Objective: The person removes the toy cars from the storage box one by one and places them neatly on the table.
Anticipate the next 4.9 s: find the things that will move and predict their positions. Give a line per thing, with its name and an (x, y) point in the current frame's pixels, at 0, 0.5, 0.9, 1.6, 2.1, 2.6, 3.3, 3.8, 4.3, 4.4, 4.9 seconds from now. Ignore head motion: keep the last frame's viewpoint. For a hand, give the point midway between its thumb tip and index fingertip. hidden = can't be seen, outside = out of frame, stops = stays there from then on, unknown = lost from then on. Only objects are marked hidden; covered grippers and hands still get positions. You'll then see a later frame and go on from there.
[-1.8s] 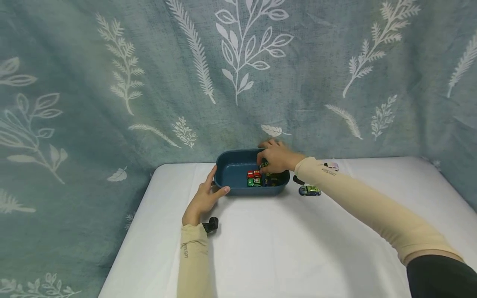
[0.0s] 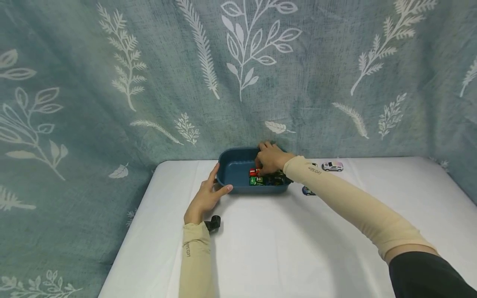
red toy car: (256, 173) (256, 160) (269, 153) (324, 161) (340, 171) (339, 176) stops
right hand: (263, 172) (264, 159) (276, 152) (327, 161) (343, 170) (342, 174) (342, 174) (339, 165) (311, 152) (299, 157) (270, 172)

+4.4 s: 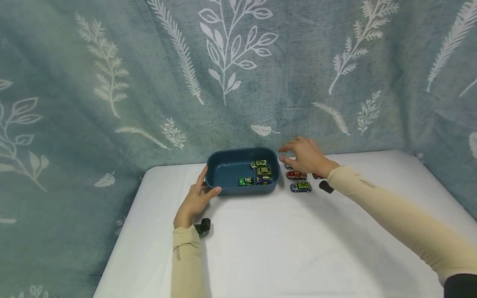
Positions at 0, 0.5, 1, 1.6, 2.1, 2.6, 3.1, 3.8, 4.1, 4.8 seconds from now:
bright green toy car: (247, 181) (247, 181) (247, 181) (246, 181) (245, 179) (257, 168) (295, 166) (327, 176) (327, 182) (325, 185)
right hand: (284, 156) (256, 171) (250, 179) (250, 181) (249, 180) (263, 169) (301, 168) (329, 176) (329, 182) (328, 185)

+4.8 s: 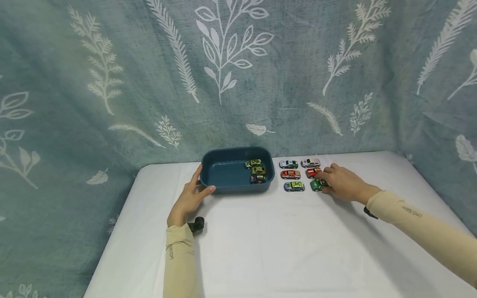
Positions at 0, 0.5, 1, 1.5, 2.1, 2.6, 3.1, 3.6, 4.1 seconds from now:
green camouflage toy car: (253, 163) (253, 163) (253, 163) (253, 163) (252, 163) (251, 161) (261, 145) (285, 144) (314, 147)
right hand: (322, 184) (296, 165) (265, 158) (261, 158) (260, 161) (260, 159) (270, 144) (293, 142) (321, 146)

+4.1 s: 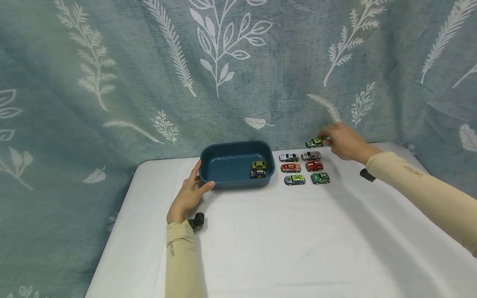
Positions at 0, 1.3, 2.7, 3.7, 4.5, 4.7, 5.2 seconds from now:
green camouflage toy car: (315, 142) (335, 155) stops
olive green toy car: (259, 165) (259, 165) (259, 165) (259, 165) (257, 146) (269, 145) (320, 145)
right hand: (323, 141) (343, 153) (263, 158) (263, 163) (262, 146) (273, 143) (323, 143)

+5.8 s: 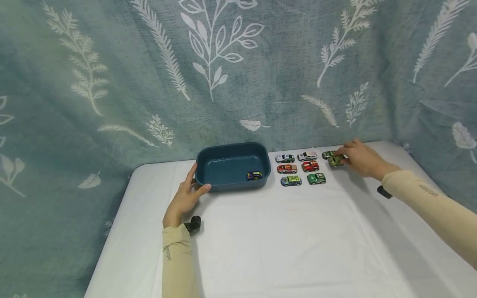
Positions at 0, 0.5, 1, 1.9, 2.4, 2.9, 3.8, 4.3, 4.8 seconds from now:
dark blue toy car: (254, 175) (254, 175) (254, 175) (254, 175) (254, 175) (254, 176) (253, 159) (283, 141) (322, 145)
right hand: (340, 159) (338, 162) (337, 163) (290, 152) (259, 167) (259, 172) (257, 157) (286, 140) (324, 145)

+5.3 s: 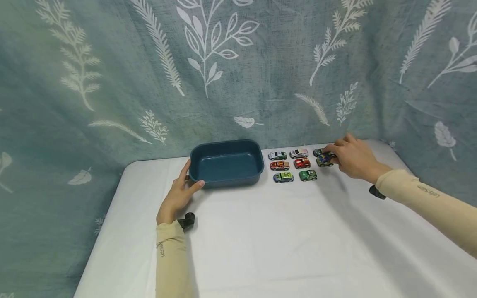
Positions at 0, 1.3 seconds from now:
dark blue toy car: (328, 156) (330, 172)
right hand: (329, 156) (332, 167)

